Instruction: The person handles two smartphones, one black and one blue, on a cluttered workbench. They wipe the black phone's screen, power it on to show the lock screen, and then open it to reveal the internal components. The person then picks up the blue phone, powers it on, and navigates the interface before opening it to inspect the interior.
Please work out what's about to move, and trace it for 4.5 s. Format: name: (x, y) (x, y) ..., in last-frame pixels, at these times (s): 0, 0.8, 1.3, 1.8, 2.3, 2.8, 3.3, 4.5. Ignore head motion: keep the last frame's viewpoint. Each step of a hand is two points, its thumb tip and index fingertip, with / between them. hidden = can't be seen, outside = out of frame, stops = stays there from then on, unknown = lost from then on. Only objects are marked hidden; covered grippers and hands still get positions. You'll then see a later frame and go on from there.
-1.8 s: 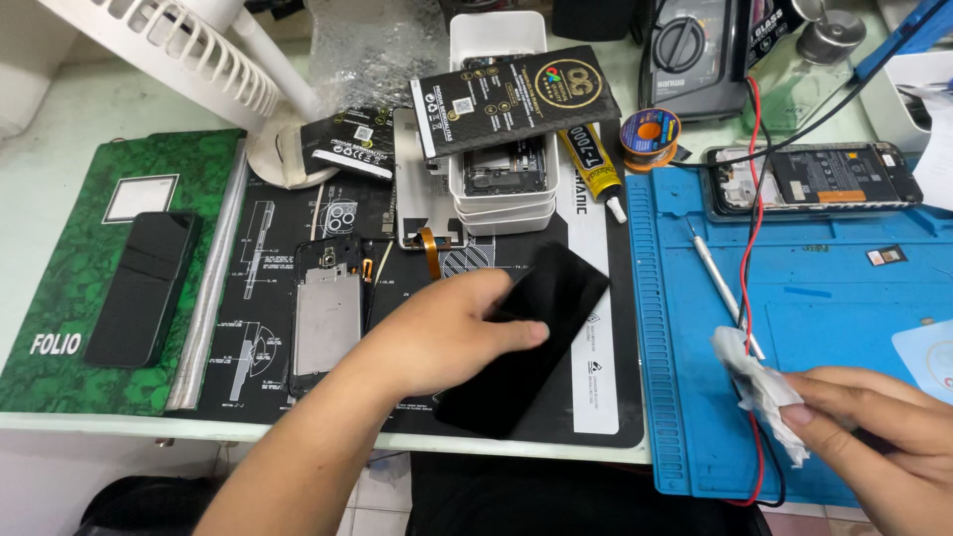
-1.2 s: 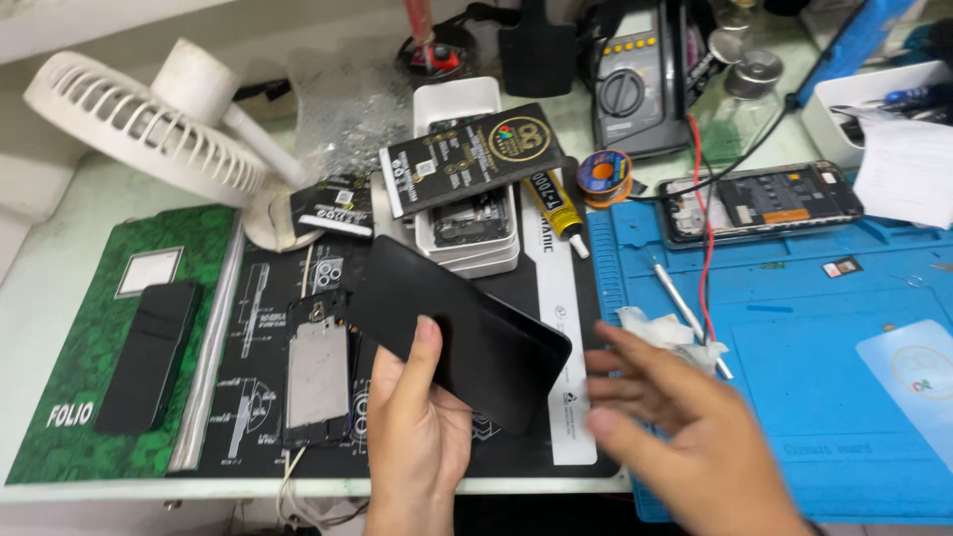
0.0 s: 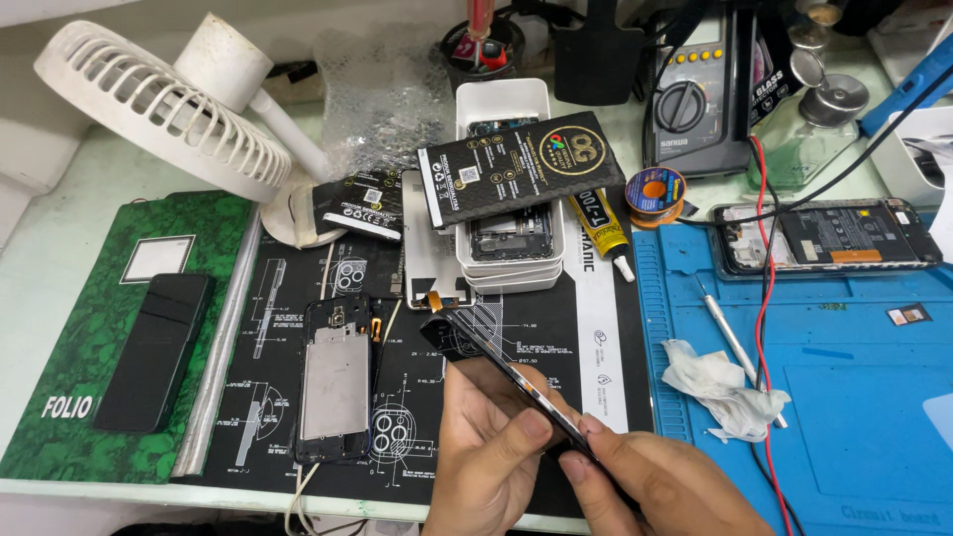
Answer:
black smartphone with exposed back: (514, 390) (559, 427) (572, 433) (574, 433) (572, 425) (607, 420) (609, 439) (569, 415)
left hand: (541, 416)/(513, 364) (601, 464)/(567, 396) (612, 482)/(587, 358) (611, 484)/(583, 357) (607, 454)/(575, 352) (615, 418)/(600, 376) (602, 454)/(581, 390) (546, 395)/(520, 343)
right hand: (572, 455)/(597, 425) (629, 466)/(624, 443) (637, 476)/(636, 459) (635, 473)/(636, 456) (629, 482)/(633, 413) (655, 426)/(683, 366) (649, 447)/(685, 412) (641, 451)/(695, 360)

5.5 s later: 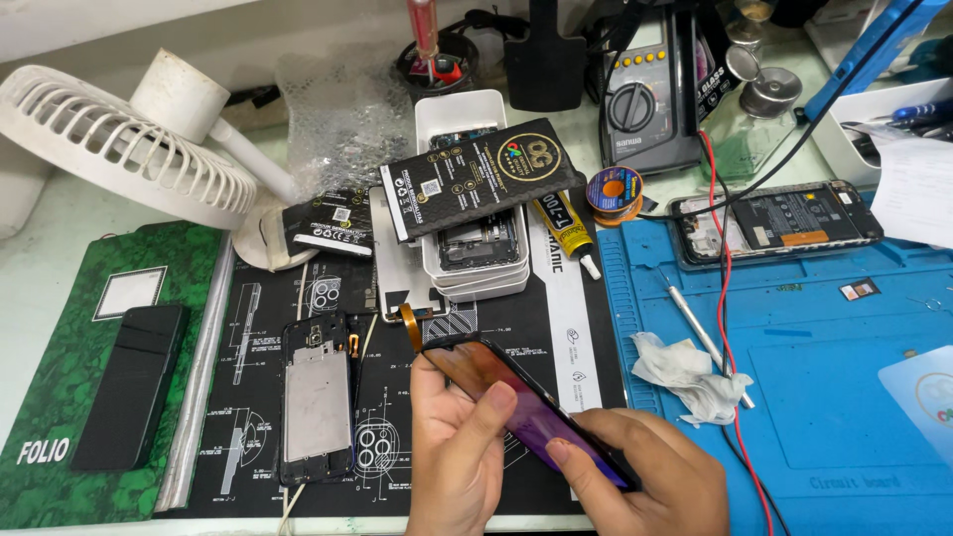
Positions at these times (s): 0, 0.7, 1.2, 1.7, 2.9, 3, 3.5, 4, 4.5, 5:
black smartphone with exposed back: (529, 412) (532, 402) (522, 387) (513, 386) (517, 392) (521, 397) (508, 386) (500, 374) (468, 373) (460, 373)
left hand: (501, 388)/(467, 344) (448, 400)/(509, 354) (451, 379)/(561, 361) (438, 381)/(531, 356) (439, 385)/(530, 356) (443, 389)/(535, 360) (432, 383)/(531, 353) (422, 375)/(530, 342) (393, 392)/(493, 336) (382, 392)/(484, 333)
right hand: (559, 451)/(580, 423) (566, 441)/(574, 415) (572, 480)/(609, 359) (578, 475)/(524, 443) (557, 535)/(539, 415) (550, 486)/(545, 353) (599, 484)/(539, 469) outside/(549, 449) outside/(530, 438) outside/(554, 443)

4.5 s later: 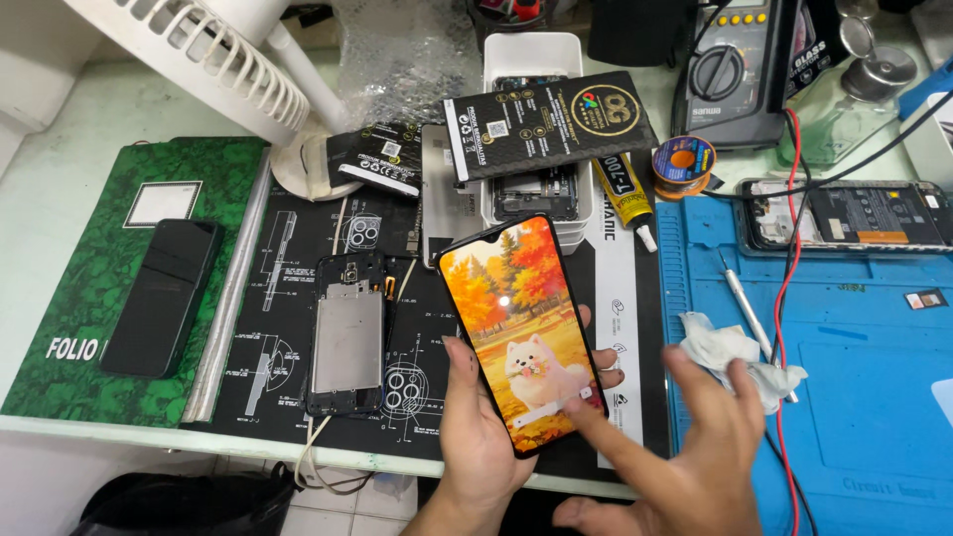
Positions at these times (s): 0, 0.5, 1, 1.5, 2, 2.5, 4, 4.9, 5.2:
black smartphone with exposed back: (521, 333) (514, 332) (536, 338) (565, 347) (602, 383) (603, 403) (565, 353) (548, 368) (540, 380)
left hand: (442, 341)/(550, 299) (430, 341)/(542, 294) (449, 331)/(570, 300) (488, 343)/(555, 318) (586, 393)/(597, 374) (595, 423)/(581, 363) (596, 388)/(534, 298) (564, 409)/(548, 307) (508, 383)/(547, 322)
right hand: (556, 514)/(582, 408) (577, 518)/(601, 416) (583, 513)/(590, 435) (606, 437)/(614, 367) (640, 426)/(669, 359) (640, 417)/(672, 380) (606, 406)/(616, 382) (594, 477)/(598, 411) (619, 399)/(605, 364)

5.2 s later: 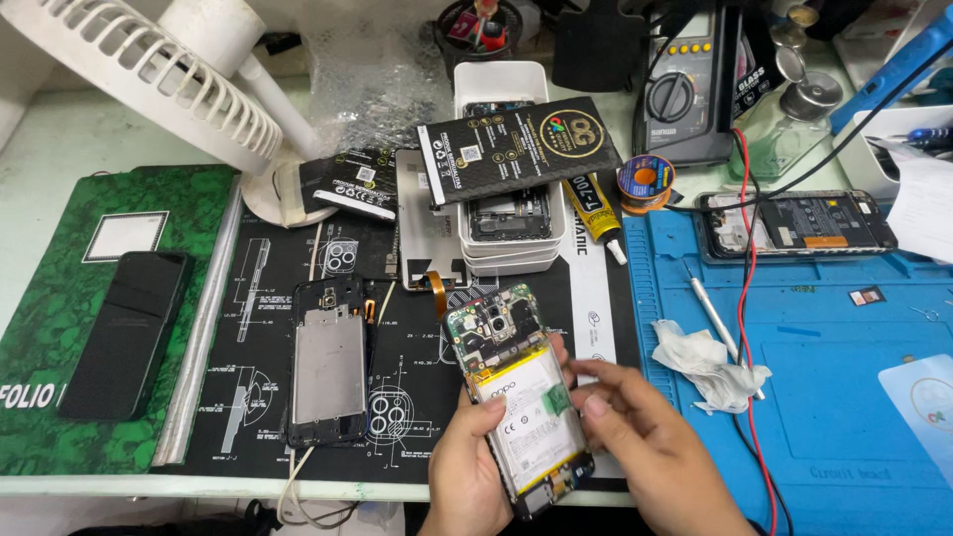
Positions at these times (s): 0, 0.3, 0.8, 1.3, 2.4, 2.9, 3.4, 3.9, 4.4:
black smartphone with exposed back: (520, 399) (552, 396) (570, 402) (561, 386) (587, 359) (598, 398) (603, 392) (534, 390) (542, 412)
left hand: (491, 403)/(525, 341) (508, 393)/(540, 356) (549, 409)/(564, 379) (530, 396)/(549, 368) (562, 414)/(580, 361) (641, 488)/(543, 353) (643, 493)/(544, 355) (531, 406)/(516, 326) (485, 424)/(452, 359)
right hand: (595, 413)/(580, 379) (615, 417)/(598, 398) (620, 421)/(614, 406) (615, 433)/(607, 403) (580, 449)/(582, 343) (636, 434)/(583, 382) (622, 415)/(579, 372) (596, 435)/(551, 376) (582, 472)/(516, 388)

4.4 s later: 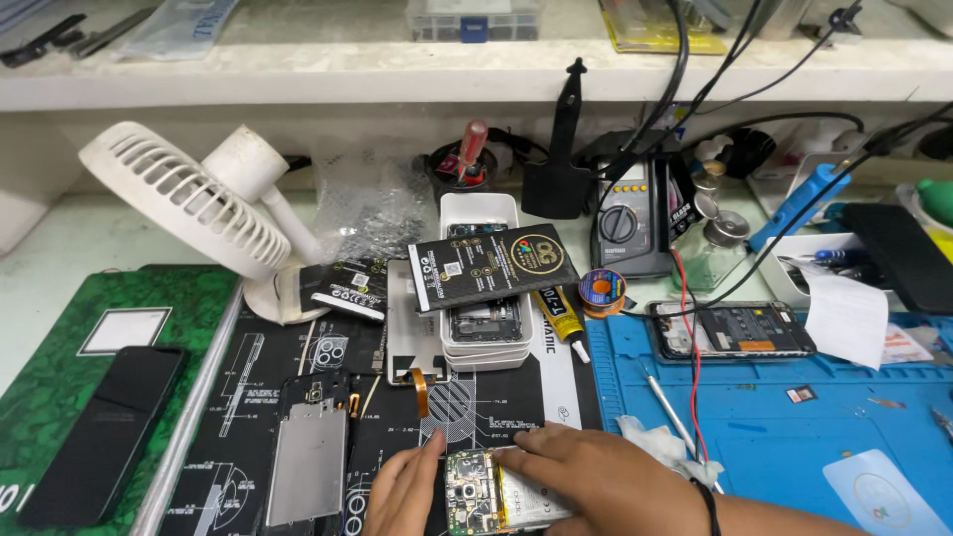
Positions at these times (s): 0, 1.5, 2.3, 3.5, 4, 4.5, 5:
black smartphone with exposed back: (514, 488) (532, 468) stops
crumpled white tissue: (663, 448) (815, 419) hidden hidden hidden hidden hidden
blue phone back cover: (313, 450) (313, 450) (313, 450) (300, 444) (311, 424) (332, 410) (444, 427)
left hand: (461, 502)/(429, 435) (507, 445)/(507, 435) (370, 457)/(386, 468) outside (247, 516)/(208, 490) (272, 491)/(231, 450) (370, 437)/(401, 425)
right hand: outside/(497, 458) (847, 425)/(815, 405) (642, 471)/(623, 428) (338, 433)/(360, 403) (350, 421)/(358, 406) (370, 412)/(378, 394) (479, 428)/(477, 418)

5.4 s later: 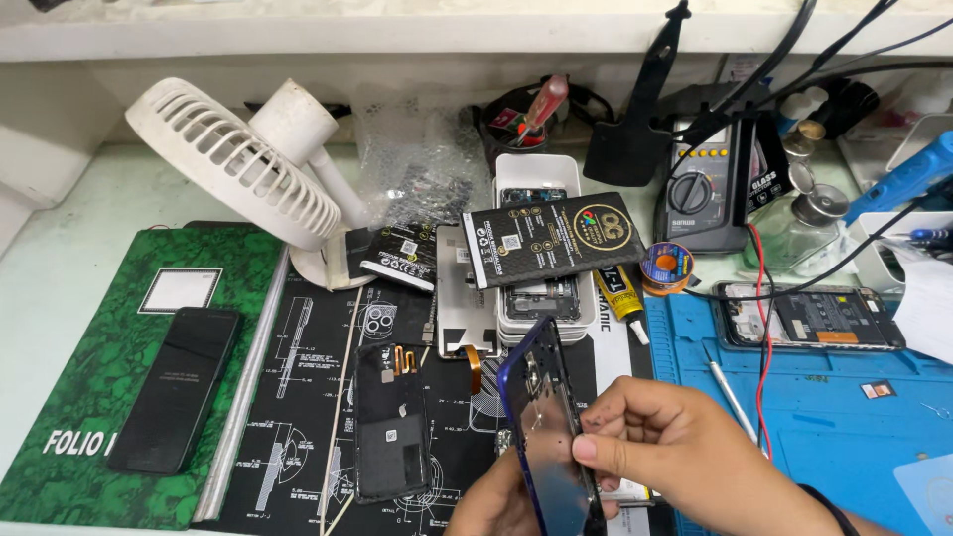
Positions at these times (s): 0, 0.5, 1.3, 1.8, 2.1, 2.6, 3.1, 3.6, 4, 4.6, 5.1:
black smartphone with exposed back: (622, 488) (622, 488) (622, 488) (622, 488) (622, 488) (622, 488) (622, 488) (571, 467) (576, 472) (606, 458) (691, 443)
blue phone back cover: (548, 429) (579, 430) (532, 429) (532, 431) (539, 435) (554, 441) (552, 445) (419, 433) (403, 437) (404, 441) (561, 437)
left hand: (521, 450)/(566, 421) (566, 499)/(582, 434) (501, 511)/(526, 412) (506, 523)/(532, 432) (516, 521)/(543, 440) (532, 525)/(546, 436) (535, 516)/(548, 429) (415, 480)/(448, 408) (402, 485)/(433, 408) (410, 480)/(427, 407) (564, 479)/(569, 415)
right hand: (589, 448)/(583, 439) (617, 427)/(613, 390) (584, 455)/(571, 405) (539, 476)/(487, 434) (542, 474)/(492, 437) (557, 472)/(510, 420) (563, 465)/(513, 417) (605, 499)/(594, 413) (607, 516)/(587, 426) (638, 453)/(628, 448) (740, 454)/(717, 430)

